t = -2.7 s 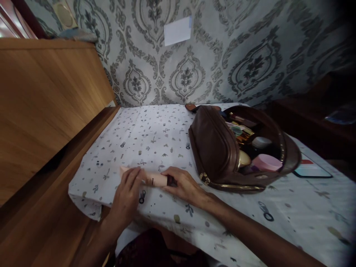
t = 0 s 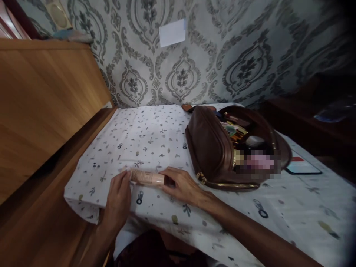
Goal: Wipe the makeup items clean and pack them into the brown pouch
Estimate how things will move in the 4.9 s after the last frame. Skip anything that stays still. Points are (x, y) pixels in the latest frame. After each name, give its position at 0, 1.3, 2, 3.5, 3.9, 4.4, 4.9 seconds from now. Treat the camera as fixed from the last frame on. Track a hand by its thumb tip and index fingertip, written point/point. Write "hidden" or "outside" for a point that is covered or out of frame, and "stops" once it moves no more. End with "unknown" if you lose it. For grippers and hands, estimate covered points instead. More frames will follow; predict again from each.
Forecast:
peach cosmetic tube: (147, 178) (147, 179) (146, 172) (150, 160) (153, 148) (156, 147) (179, 161)
white wipe: (131, 179) (136, 180) (117, 170) (124, 152) (160, 156) (165, 170) (168, 184)
left hand: (129, 184)/(133, 170) (137, 183)/(137, 175) (122, 170)/(116, 172) (133, 147)/(135, 147) (155, 147)/(163, 152) (168, 159)/(161, 156) (161, 161)/(160, 173)
right hand: (162, 186)/(159, 179) (162, 184)/(157, 175) (165, 178)/(160, 169) (164, 177)/(165, 172) (167, 173)/(167, 168) (166, 169)/(171, 176) (173, 164)/(169, 159)

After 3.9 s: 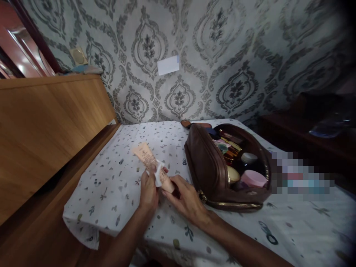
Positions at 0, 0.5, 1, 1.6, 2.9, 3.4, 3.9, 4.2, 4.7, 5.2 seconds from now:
peach cosmetic tube: (152, 165) (155, 164) (177, 178) (167, 188) (172, 185) (176, 177) (178, 175) (178, 177) (174, 181) (178, 180)
white wipe: (159, 173) (164, 187) (167, 203) (151, 191) (152, 191) (150, 191) (142, 191) (154, 189) (146, 196) (142, 193)
left hand: (154, 164)/(162, 168) (166, 176)/(160, 173) (160, 178)/(159, 190) (163, 175)/(162, 185) (153, 182)/(155, 190) (153, 194)/(149, 181) (143, 186)/(140, 190) (160, 194)/(157, 178) (160, 199)/(157, 193) (154, 194)/(150, 183)
right hand: (165, 190)/(166, 185) (165, 187)/(170, 194) (170, 181)/(168, 175) (174, 179)/(172, 177) (171, 178)/(170, 183) (171, 178)/(173, 172) (173, 177)/(174, 172) (173, 179)/(173, 175) (171, 185)/(170, 177) (174, 183)/(171, 175)

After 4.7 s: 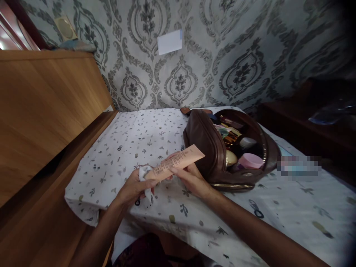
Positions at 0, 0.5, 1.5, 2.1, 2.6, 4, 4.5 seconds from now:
peach cosmetic tube: (173, 164) (176, 163) (167, 199) (172, 197) (175, 196) (175, 191) (176, 188)
white wipe: (145, 179) (141, 176) (131, 183) (140, 185) (146, 182) (142, 175) (137, 160)
left hand: (159, 180)/(156, 176) (153, 176)/(149, 167) (143, 192)/(148, 178) (146, 173)/(147, 178) (150, 177)/(155, 172) (152, 175)/(157, 169) (139, 162)/(142, 152)
right hand: (170, 168)/(169, 160) (173, 166)/(170, 159) (178, 196)/(148, 197) (162, 212)/(150, 195) (165, 205)/(158, 196) (166, 198)/(158, 189) (165, 193)/(159, 185)

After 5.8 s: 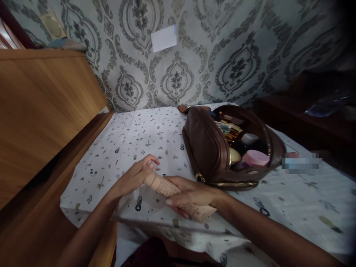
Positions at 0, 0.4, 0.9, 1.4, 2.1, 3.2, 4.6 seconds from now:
peach cosmetic tube: (178, 196) (180, 189) (181, 200) (180, 199) (179, 191) stops
white wipe: (150, 166) (141, 171) (159, 178) (154, 173) (139, 189) (141, 190) (146, 191)
left hand: (154, 161)/(158, 166) (144, 173)/(143, 161) (155, 178)/(161, 173) (152, 161)/(149, 175) (145, 165)/(142, 175) (153, 172)/(149, 174) (155, 175)/(158, 165)
right hand: (166, 207)/(159, 194) (168, 194)/(160, 184) (170, 208)/(162, 196) (166, 209)/(159, 198) (164, 198)/(154, 183) (166, 204)/(155, 188) (171, 201)/(159, 189)

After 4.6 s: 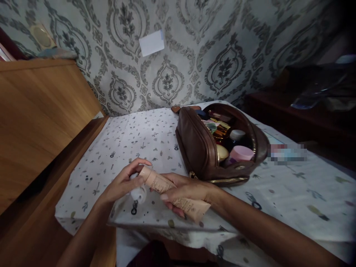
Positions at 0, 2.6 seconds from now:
peach cosmetic tube: (172, 193) (269, 166)
white wipe: (138, 193) (232, 227)
left hand: (146, 176)/(150, 167) (242, 221)/(270, 231)
right hand: (162, 201)/(153, 190) (287, 128)/(239, 128)

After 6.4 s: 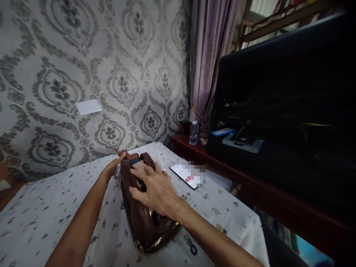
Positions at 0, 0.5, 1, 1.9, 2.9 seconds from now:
white wipe: (122, 163) (123, 155) hidden hidden hidden
brown leather pouch: (147, 204) (150, 201) (153, 209) (149, 206) (146, 202)
right hand: (130, 189)/(131, 170) (131, 189)/(132, 169) (134, 189)/(135, 166) (174, 214)/(178, 202) (138, 197)/(137, 175)

